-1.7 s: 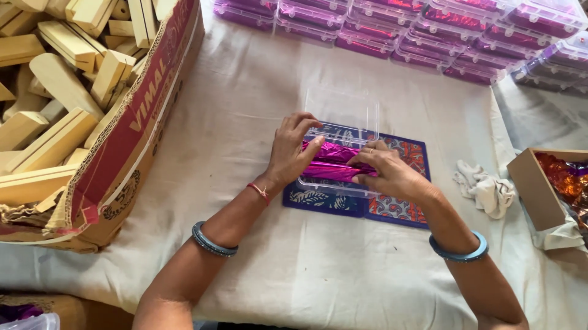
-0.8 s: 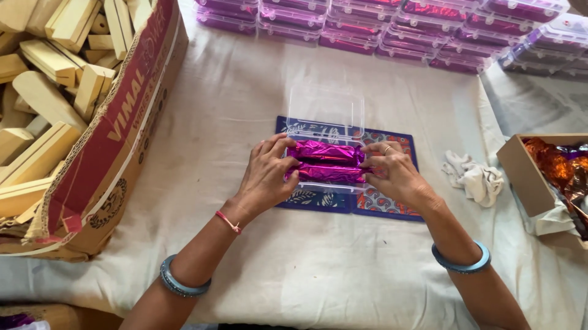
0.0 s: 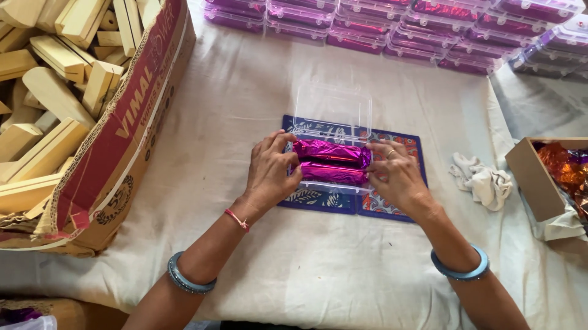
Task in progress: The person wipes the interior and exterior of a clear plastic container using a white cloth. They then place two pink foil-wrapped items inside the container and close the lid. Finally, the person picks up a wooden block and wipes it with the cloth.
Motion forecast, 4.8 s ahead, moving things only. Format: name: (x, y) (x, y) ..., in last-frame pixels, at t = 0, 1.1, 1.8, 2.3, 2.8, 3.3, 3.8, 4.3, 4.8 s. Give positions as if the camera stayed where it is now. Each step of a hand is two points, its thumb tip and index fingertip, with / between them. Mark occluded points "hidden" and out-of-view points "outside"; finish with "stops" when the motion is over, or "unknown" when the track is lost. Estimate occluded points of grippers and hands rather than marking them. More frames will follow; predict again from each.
clear plastic container with hinged lid: (332, 163) (329, 163) (330, 163) (329, 164) (328, 163) (342, 156) (369, 150) stops
pink foil-wrapped item: (332, 152) (330, 151) (330, 151) (329, 153) (328, 152) (342, 146) (371, 141) stops
pink foil-wrapped item: (332, 173) (330, 173) (331, 173) (330, 175) (329, 175) (339, 168) (365, 162) stops
left hand: (298, 169)/(295, 169) (304, 159)/(298, 146) (306, 159)/(294, 160) (300, 167)/(296, 166) (298, 168)/(293, 167) (306, 152)/(302, 142) (316, 125)/(323, 128) (337, 145)/(325, 128) (334, 148)/(327, 131)
right hand: (371, 179)/(370, 173) (360, 164)/(361, 153) (362, 161)/(362, 155) (365, 162)/(368, 157) (367, 171)/(364, 162) (383, 136)/(390, 118) (449, 122)/(426, 124) (403, 142)/(399, 145) (391, 148)/(392, 140)

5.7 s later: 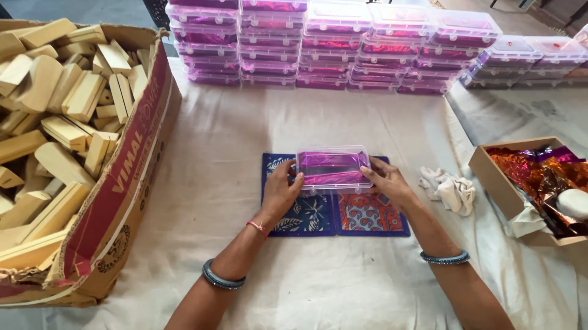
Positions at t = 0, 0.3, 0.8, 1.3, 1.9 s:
clear plastic container with hinged lid: (334, 169) (332, 169) (353, 133) (362, 7) (342, 3)
pink foil-wrapped item: (333, 161) (332, 160) (353, 126) hidden hidden
pink foil-wrapped item: (334, 179) (332, 178) (351, 143) hidden hidden
left hand: (303, 174)/(295, 160) (302, 173)/(294, 159) (300, 172)/(295, 166) (299, 177)/(298, 175) (298, 178)/(297, 177)
right hand: (363, 169)/(361, 158) (362, 170)/(362, 156) (385, 137)/(387, 131) (391, 9)/(393, 11) (368, 7)/outside

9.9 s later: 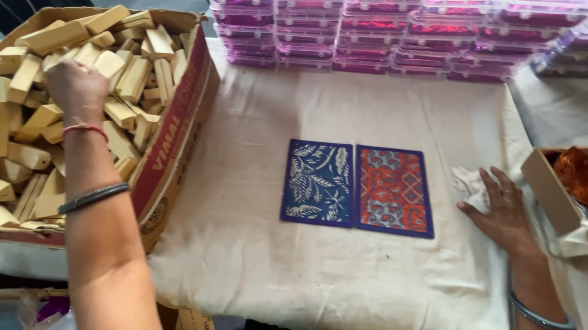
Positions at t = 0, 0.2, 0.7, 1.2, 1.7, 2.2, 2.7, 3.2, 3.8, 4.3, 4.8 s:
wooden block: (84, 59) (144, 23) (367, 163) (366, 164) (362, 162) (362, 164) (357, 161) (360, 160) (357, 159) (347, 155) (351, 166)
white cloth: (470, 188) (470, 188) (472, 180) (430, 158) (353, 165) (351, 168) (379, 153) (342, 164) (353, 161) (373, 157) (363, 155)
left hand: (91, 72)/(81, 72) (126, 33)/(134, 29) (355, 163)/(353, 162) (357, 186)/(350, 172) (350, 187)/(347, 173) (351, 188)/(345, 175) (350, 167)/(344, 157) (346, 181)/(341, 175) (350, 172)/(343, 170) (341, 174)/(324, 147) (352, 185)/(339, 147)
right hand: (461, 208)/(483, 171) (465, 208)/(478, 176) (473, 195)/(477, 178) (434, 167)/(437, 153) (349, 184)/(348, 171) (354, 189)/(349, 179) (381, 159)/(379, 150) (349, 186)/(342, 173) (358, 174)/(356, 159) (377, 164)/(376, 153) (363, 170)/(363, 158)

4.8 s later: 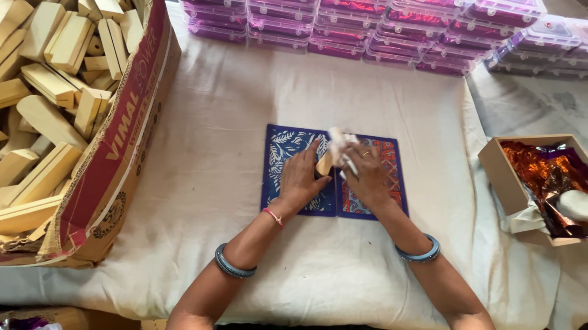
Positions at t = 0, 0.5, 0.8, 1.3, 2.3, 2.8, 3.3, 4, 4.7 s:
white cloth: (342, 148) (344, 139) (327, 158) (350, 146) (340, 145) (345, 142) (334, 174) (348, 151) (349, 154)
left hand: (329, 180)/(316, 139) (327, 181)/(315, 134) (326, 180)/(316, 133) (328, 167)/(326, 155) (321, 178)/(315, 132) (322, 179)/(318, 133) (321, 178)/(315, 132) (328, 171)/(317, 142) (328, 176)/(325, 158)
right hand: (342, 165)/(342, 151) (346, 151)/(346, 140) (333, 172)/(328, 161) (352, 150)/(352, 140) (341, 158)/(337, 142) (342, 160)/(341, 140) (336, 181)/(333, 174) (345, 151)/(345, 137) (351, 156)/(348, 143)

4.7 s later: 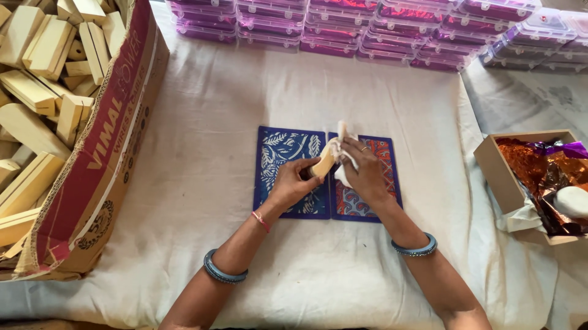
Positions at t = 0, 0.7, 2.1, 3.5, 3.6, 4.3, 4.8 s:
wooden block: (324, 163) (308, 181) (317, 174) (318, 190) (320, 192) (303, 157) (328, 160)
white cloth: (343, 156) (342, 165) (338, 166) (332, 170) (333, 172) (310, 197) (352, 173)
left hand: (322, 178)/(318, 160) (312, 157)/(315, 150) (303, 151)/(329, 156) (316, 158)/(333, 173) (328, 167)/(336, 180) (298, 149)/(301, 138) (294, 146)/(310, 154)
right hand: (345, 157)/(341, 144) (340, 167)/(340, 156) (333, 165)/(337, 151) (325, 172)/(326, 159) (332, 168)/(334, 158) (304, 192)/(316, 165) (348, 167)/(345, 155)

